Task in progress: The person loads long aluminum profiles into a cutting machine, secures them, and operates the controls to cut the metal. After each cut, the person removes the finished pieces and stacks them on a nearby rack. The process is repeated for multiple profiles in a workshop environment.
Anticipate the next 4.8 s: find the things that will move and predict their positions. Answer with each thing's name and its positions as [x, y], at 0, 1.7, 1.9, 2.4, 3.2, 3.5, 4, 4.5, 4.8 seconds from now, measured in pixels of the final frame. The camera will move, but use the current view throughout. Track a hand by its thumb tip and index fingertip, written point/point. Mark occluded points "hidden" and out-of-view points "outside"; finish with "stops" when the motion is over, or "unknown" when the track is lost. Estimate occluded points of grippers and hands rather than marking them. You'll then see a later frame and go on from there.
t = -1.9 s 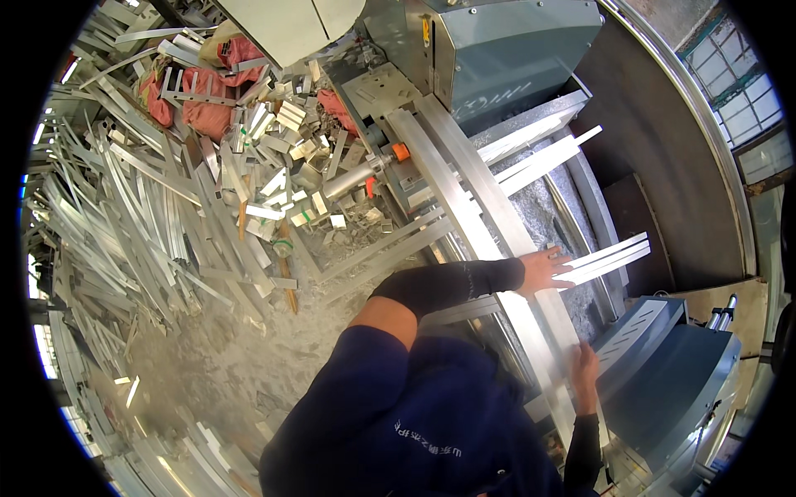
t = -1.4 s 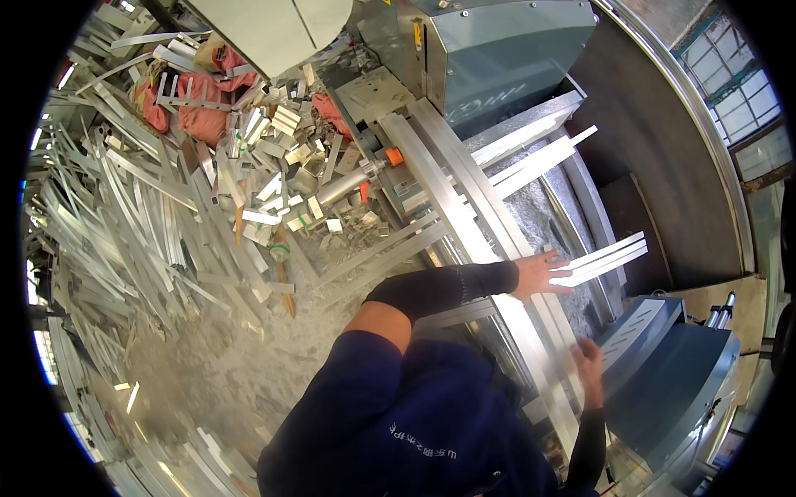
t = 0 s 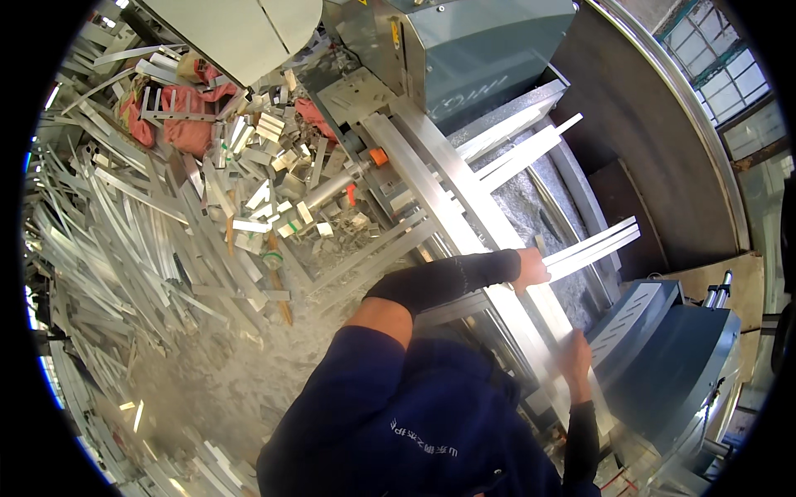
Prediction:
bundle of long aluminum profiles: [507, 240] [514, 253] [514, 253] [514, 253] [524, 268] [519, 273] [520, 256] [526, 249] [527, 257]
bundle of long aluminum profiles: [479, 257] [486, 275] [486, 276] [498, 270] [492, 282] [445, 313] [384, 332] [371, 328] [365, 325]
left hand: [516, 295]/[537, 277] [487, 299]/[521, 294] [487, 297]/[517, 291] [505, 302]/[510, 283] [512, 288]/[504, 283] [458, 313]/[469, 306] [371, 340]/[399, 328] [353, 329]/[380, 324] [342, 318]/[370, 311]
right hand: [553, 349]/[573, 331] [533, 381]/[554, 352] [535, 380]/[553, 354] [555, 373]/[562, 360] [569, 369]/[574, 356] [565, 375]/[576, 358] [551, 350]/[563, 342] [546, 324]/[539, 300] [538, 324]/[533, 300]

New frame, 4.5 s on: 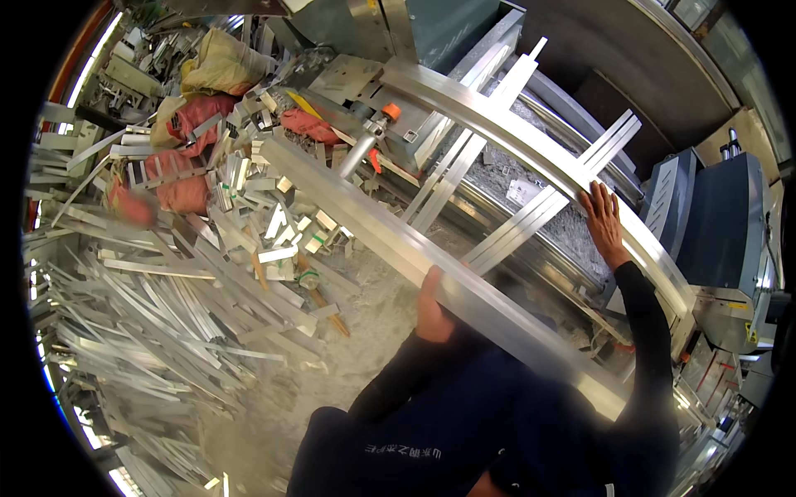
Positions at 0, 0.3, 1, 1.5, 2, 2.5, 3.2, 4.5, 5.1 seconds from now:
bundle of long aluminum profiles: [551, 157] [555, 163] [576, 186] [576, 185] [557, 164] [557, 164] [545, 154] [572, 176] [583, 190]
bundle of long aluminum profiles: [442, 276] [443, 279] [476, 319] [478, 318] [469, 287] [450, 272] [442, 269] [463, 291] [477, 305]
left hand: [431, 267]/[453, 259] [416, 260]/[439, 250] [401, 245]/[428, 239] [400, 245]/[427, 241] [430, 255]/[454, 250] [440, 259]/[457, 254] [438, 262]/[456, 256] [430, 259]/[451, 260] [432, 244]/[452, 249]
right hand: [598, 216]/[583, 191] [591, 218]/[578, 194] [574, 207]/[570, 190] [575, 207]/[571, 191] [512, 307]/[508, 312] [580, 229]/[587, 209] [589, 212]/[593, 188] [594, 215]/[595, 198] [560, 213]/[562, 202]

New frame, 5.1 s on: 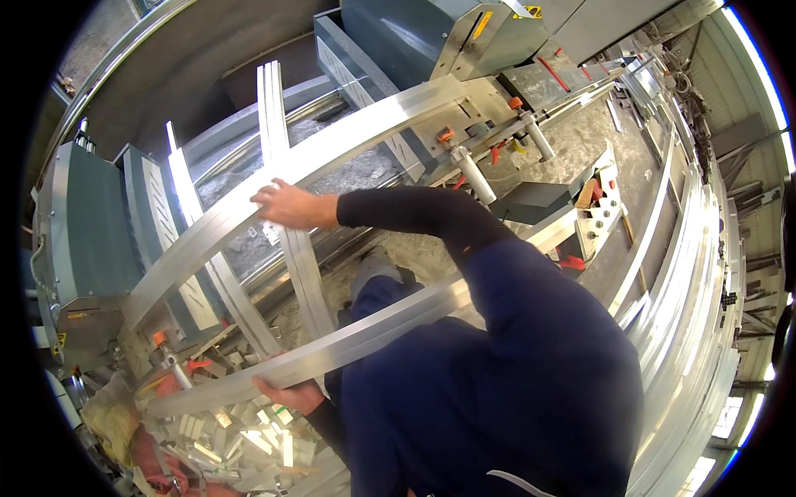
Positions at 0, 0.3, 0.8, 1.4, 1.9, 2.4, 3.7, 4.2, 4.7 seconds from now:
bundle of long aluminum profiles: [274, 181] [243, 203] [243, 203] [258, 193] [263, 194] [231, 219] stops
bundle of long aluminum profiles: [326, 353] [307, 357] [296, 362] [312, 355] [324, 360] [313, 354] [287, 357] [290, 359] [291, 352]
left hand: [253, 380]/[265, 361] [261, 374]/[270, 351] [264, 377]/[273, 357] [266, 382]/[276, 362] [252, 383]/[263, 364] [261, 374]/[276, 358] [261, 366]/[271, 354] stops
right hand: [268, 236]/[260, 228] [330, 358]/[321, 337] [287, 222]/[276, 208] [291, 208]/[260, 204] [279, 217]/[254, 226] [330, 353]/[303, 322] [302, 198]/[288, 189] [295, 204]/[262, 178] [287, 208]/[257, 185]

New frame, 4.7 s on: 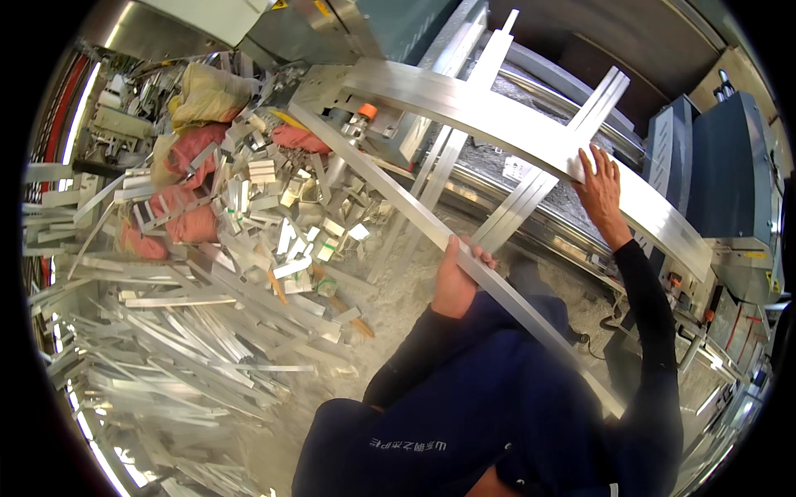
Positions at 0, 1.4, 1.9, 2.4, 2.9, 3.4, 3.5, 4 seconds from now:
bundle of long aluminum profiles: [541, 139] [576, 164] [558, 152] [521, 135] [439, 103] [445, 82] [447, 82] [451, 88]
bundle of long aluminum profiles: [463, 257] [570, 143] [559, 136] [528, 119] [442, 89] [448, 69] [450, 69] [455, 74]
left hand: [446, 237]/[465, 242] [520, 125]/[528, 104] [521, 117]/[522, 101] [520, 157]/[512, 133] [446, 151]/[438, 140] [458, 114]/[475, 111] [463, 113]/[472, 108] [465, 113]/[475, 117]
right hand: [574, 185]/[581, 149] [589, 157]/[592, 143] [589, 158]/[591, 146] [611, 167]/[612, 150] [568, 137]/[573, 103] [495, 89]/[501, 75] stops

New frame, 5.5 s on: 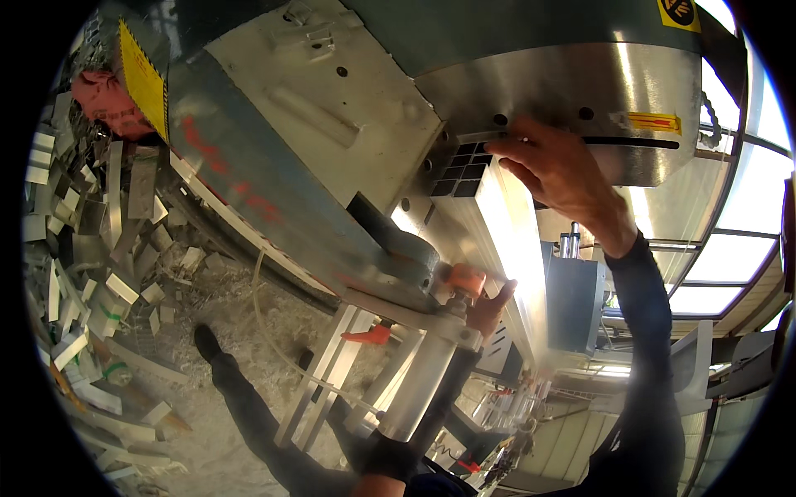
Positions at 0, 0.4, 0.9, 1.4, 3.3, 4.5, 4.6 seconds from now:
bundle of long aluminum profiles: [498, 242] [499, 242] [503, 241] [504, 246] [505, 244] [491, 224] [491, 226]
bundle of long aluminum profiles: [519, 236] [518, 236] [522, 236] [521, 241] [523, 239] [511, 217] [512, 219]
left hand: [502, 284]/[489, 280] [511, 276]/[498, 279] [513, 275]/[499, 276] [515, 275]/[496, 274] [514, 272]/[496, 259] [519, 271]/[487, 261] [520, 270]/[488, 262]
right hand: [508, 167]/[501, 157] [491, 164]/[488, 159] [493, 164]/[489, 158] [485, 220]/[456, 175] [482, 245]/[496, 196] [460, 212]/[437, 178] [462, 209]/[441, 176]

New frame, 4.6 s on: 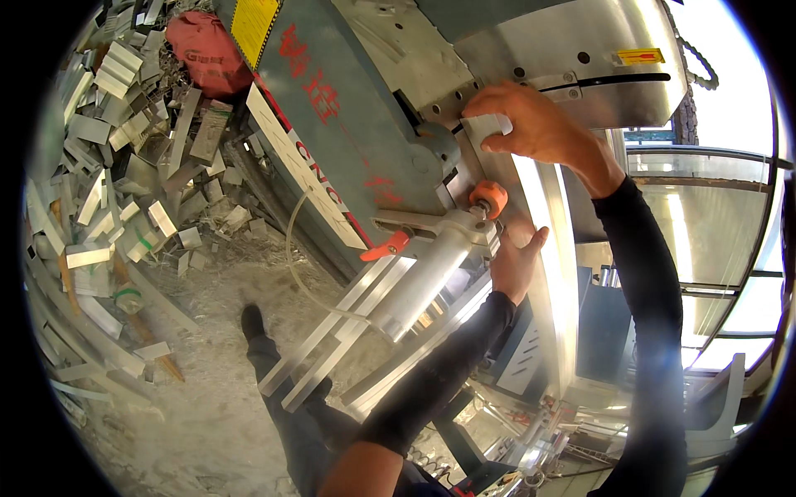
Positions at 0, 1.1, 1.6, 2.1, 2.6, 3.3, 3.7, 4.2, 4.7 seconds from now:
bundle of long aluminum profiles: [532, 226] [541, 236] [543, 238] [545, 240] [532, 245] [547, 297] stops
bundle of long aluminum profiles: [553, 222] [560, 231] [562, 233] [563, 236] [550, 242] [561, 294] stops
left hand: [550, 229]/[521, 231] [544, 233]/[528, 239] [546, 231]/[530, 237] [546, 240]/[531, 236] [548, 240]/[522, 225] [532, 392]/[560, 380] [544, 364]/[575, 358] [546, 349]/[576, 346] [543, 351]/[575, 348]
right hand: [490, 144]/[472, 114] [497, 127]/[494, 114] [495, 122]/[490, 115] [517, 172]/[521, 140] [509, 162]/[512, 132] [455, 496]/[453, 492] [391, 495]/[389, 492] [352, 470]/[351, 469] [362, 472]/[360, 471]

